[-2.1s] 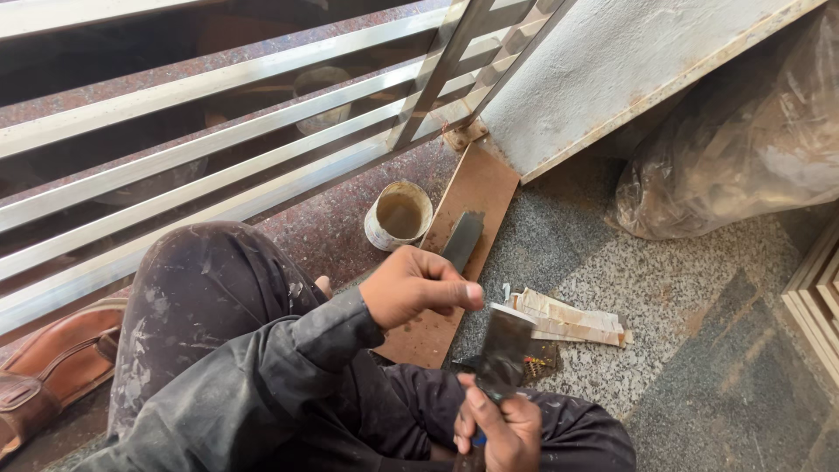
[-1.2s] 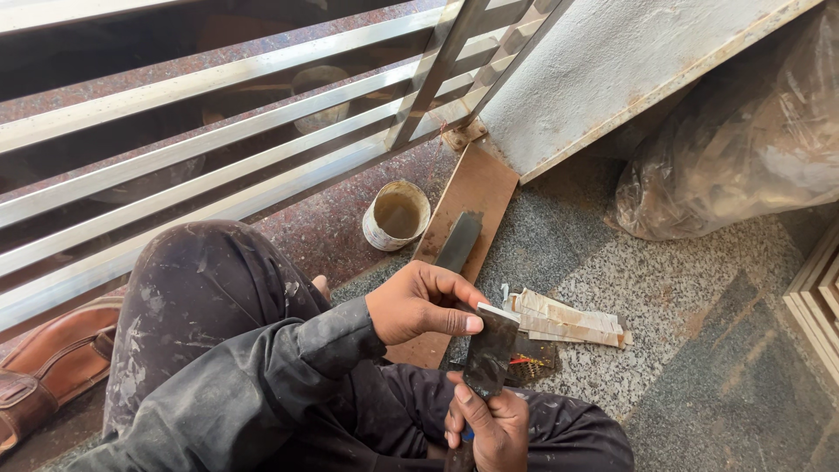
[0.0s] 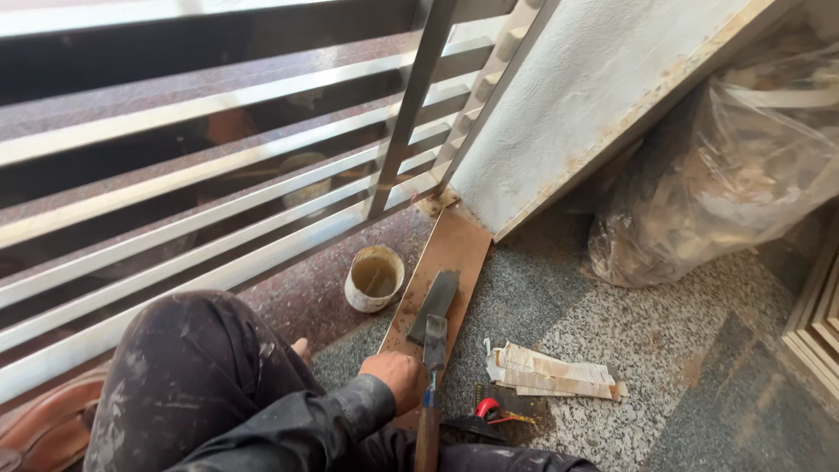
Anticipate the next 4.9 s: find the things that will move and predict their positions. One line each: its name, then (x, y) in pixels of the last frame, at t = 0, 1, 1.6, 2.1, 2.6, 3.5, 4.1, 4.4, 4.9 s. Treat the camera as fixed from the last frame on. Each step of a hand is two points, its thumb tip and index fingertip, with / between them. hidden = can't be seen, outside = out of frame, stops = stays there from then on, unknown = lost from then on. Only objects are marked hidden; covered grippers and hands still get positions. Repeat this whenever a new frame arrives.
wide chisel with blue band and wooden handle: (430, 387) (438, 382) (455, 343) (451, 344) (448, 364) (454, 387) (468, 356) (470, 336) (478, 327)
left hand: (416, 380)/(411, 385) (430, 380)/(437, 339) (445, 334)/(448, 306) (442, 326)/(446, 303) (445, 336)/(448, 309) (475, 361)/(453, 367) (482, 341)/(466, 338) (484, 335)/(470, 330) (483, 328)/(472, 324)
right hand: (453, 409)/(482, 370) (436, 398)/(448, 352) (453, 363)/(460, 312) (443, 352)/(453, 331) (444, 382)/(459, 334) (459, 412)/(466, 375) (473, 360)/(473, 378) (473, 345)/(475, 350) (475, 338)/(484, 346)

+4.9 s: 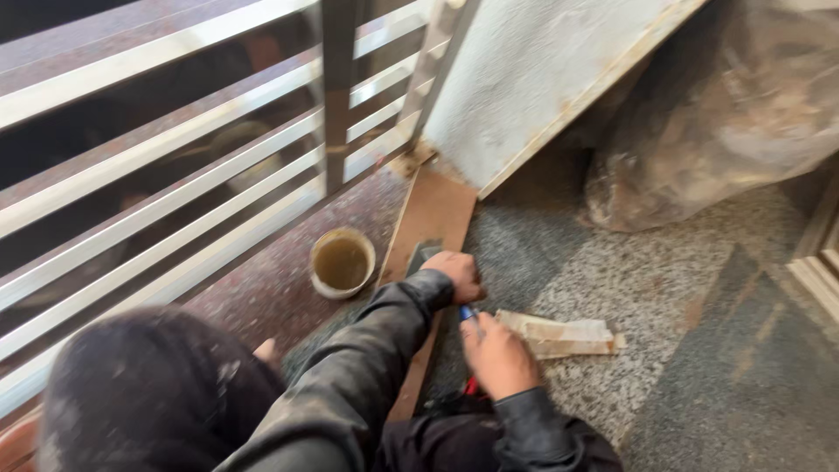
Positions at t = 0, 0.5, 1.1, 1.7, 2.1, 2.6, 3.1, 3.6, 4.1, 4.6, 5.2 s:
wide chisel with blue band and wooden handle: (467, 312) (463, 302) (457, 344) (437, 363) (439, 372) (446, 380) (444, 377) (443, 364) (443, 347) (446, 325) (455, 303)
left hand: (473, 311)/(460, 306) (475, 294)/(461, 295) (474, 323)/(457, 321) (460, 322)/(437, 321) (458, 329)/(441, 330) (462, 325)/(444, 326) (463, 325)/(444, 330) (460, 325)/(445, 333) (457, 310)/(439, 317) (458, 291)/(448, 299) (464, 284)/(456, 297)
right hand: (463, 329)/(474, 334) (465, 320)/(478, 325) (453, 363)/(457, 366) (435, 366)/(439, 370) (442, 377)/(449, 382) (448, 370)/(452, 374) (443, 383)/(448, 379) (448, 377)/(451, 380) (441, 376)/(446, 377) (451, 356)/(452, 359) (447, 321)/(451, 323)

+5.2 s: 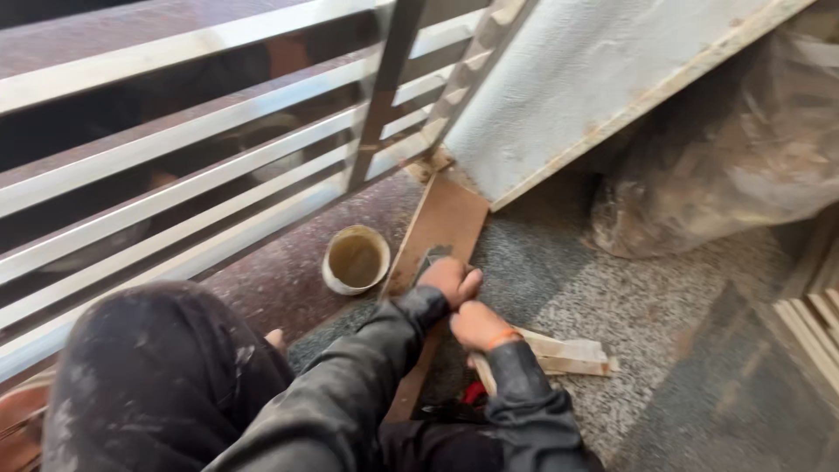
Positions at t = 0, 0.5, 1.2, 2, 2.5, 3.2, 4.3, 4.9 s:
wide chisel with blue band and wooden handle: (460, 312) (460, 313) (441, 379) (439, 339) (430, 366) (440, 330) (453, 336) (437, 383)
left hand: (473, 294)/(463, 306) (476, 284)/(457, 300) (456, 317)/(451, 335) (453, 293)/(444, 301) (445, 313)/(436, 329) (457, 290)/(443, 305) (465, 305)/(455, 319) (462, 325)/(453, 329)
right hand: (450, 329)/(452, 331) (454, 333)/(457, 335) (444, 405)/(443, 381) (438, 361)/(442, 348) (432, 397)/(436, 379) (438, 358)/(440, 338) (447, 367)/(448, 350) (436, 404)/(440, 377)

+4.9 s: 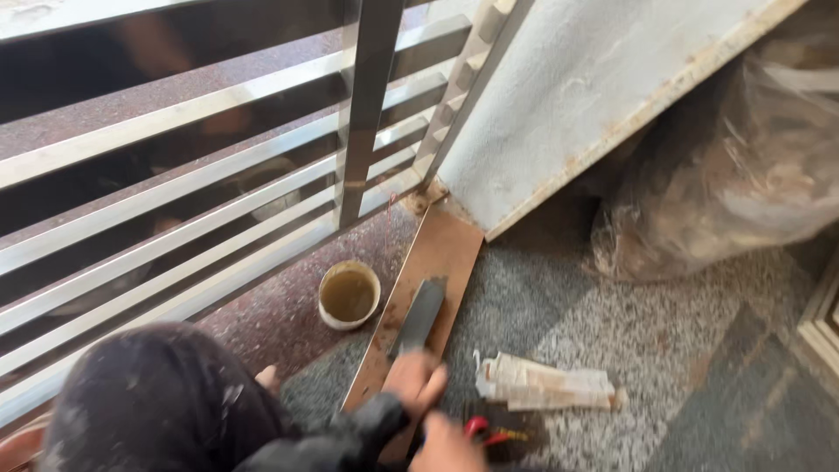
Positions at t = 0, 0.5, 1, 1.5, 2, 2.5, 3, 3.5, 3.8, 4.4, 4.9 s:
wide chisel with blue band and wooden handle: (426, 417) (425, 438) (413, 431) (410, 425) (411, 432) (408, 430) (408, 425) (410, 407) (420, 406) (413, 435) (408, 435)
left hand: (449, 356)/(441, 361) (457, 373)/(445, 378) (440, 375)/(426, 380) (434, 365)/(423, 373) (433, 372)/(422, 378) (431, 372)/(423, 378) (428, 371)/(418, 378) (430, 360)/(419, 362) (440, 355)/(431, 351) (438, 371)/(425, 378) (432, 373)/(420, 378)
right hand: (425, 439)/(430, 411) (433, 443)/(441, 424) (412, 446)/(422, 429) (408, 459)/(417, 441) (409, 449)/(417, 433) (408, 451)/(416, 434) (402, 454)/(412, 431) (403, 435)/(414, 414) (413, 424)/(425, 411) (410, 453)/(419, 434) (401, 448)/(413, 427)

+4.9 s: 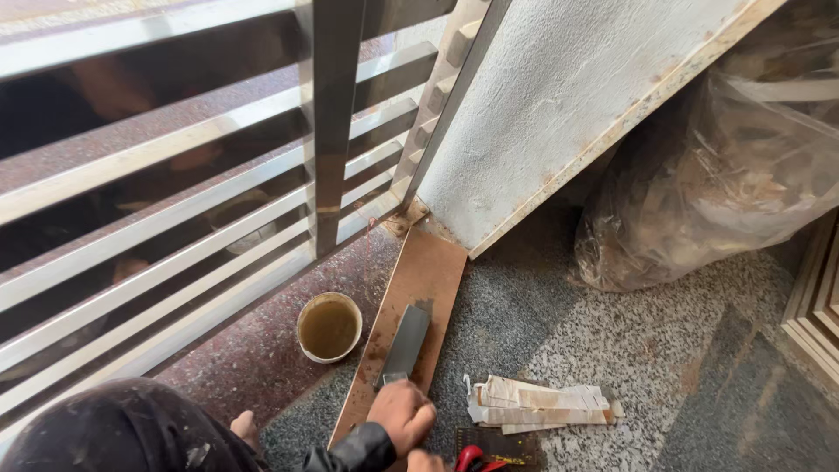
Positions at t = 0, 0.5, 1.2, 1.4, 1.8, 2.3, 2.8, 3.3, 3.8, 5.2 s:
wide chisel with blue band and wooden handle: (412, 447) (409, 446) (417, 371) (410, 439) (418, 394) (445, 412) (452, 415) (442, 427) (430, 436) (437, 424)
left hand: (434, 382)/(422, 387) (432, 398)/(421, 405) (432, 347)/(420, 356) (429, 379)/(422, 378) (433, 349)/(420, 352) (448, 371)/(439, 380) (462, 381)/(448, 386) (454, 375)/(442, 383) (449, 389)/(433, 390) (448, 382)/(432, 390)
right hand: (405, 460)/(416, 437) (409, 446)/(416, 431) (410, 401)/(420, 389) (403, 469)/(413, 447) (409, 430)/(422, 412) (449, 438)/(456, 425) (455, 439)/(464, 427) (446, 430)/(456, 431) (442, 441)/(448, 442) (441, 428)/(448, 427)

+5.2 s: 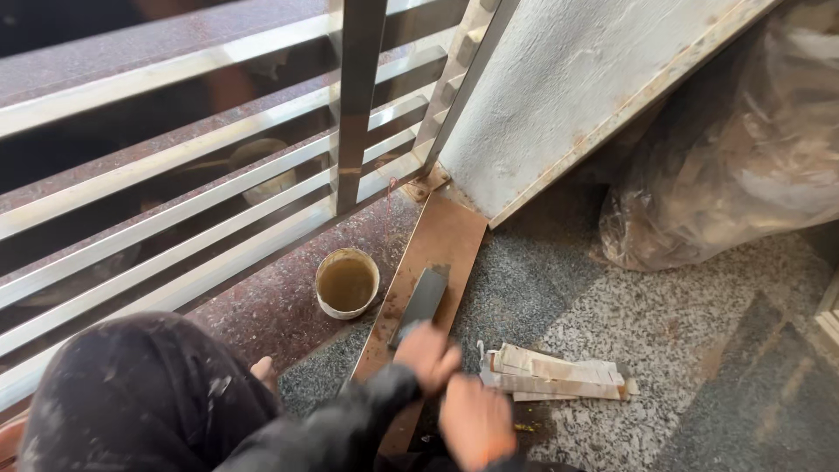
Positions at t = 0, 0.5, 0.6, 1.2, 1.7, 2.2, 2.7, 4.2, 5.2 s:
wide chisel with blue band and wooden handle: (448, 385) (450, 371) (439, 402) (444, 361) (454, 349) (459, 343) (454, 350) (438, 321) (447, 328)
left hand: (462, 346)/(445, 353) (464, 342)/(451, 349) (457, 353)/(442, 357) (455, 341)/(439, 345) (466, 327)/(446, 332) (474, 321)/(455, 326) (466, 346)/(460, 340) (457, 313)/(444, 321) (455, 318)/(446, 324)
right hand: (452, 390)/(459, 390) (456, 384)/(461, 387) (442, 403)/(447, 403) (445, 372)/(452, 371) (454, 367)/(462, 357) (459, 356)/(469, 356) (454, 357)/(464, 356) (443, 337)/(448, 337) (448, 345)/(455, 344)

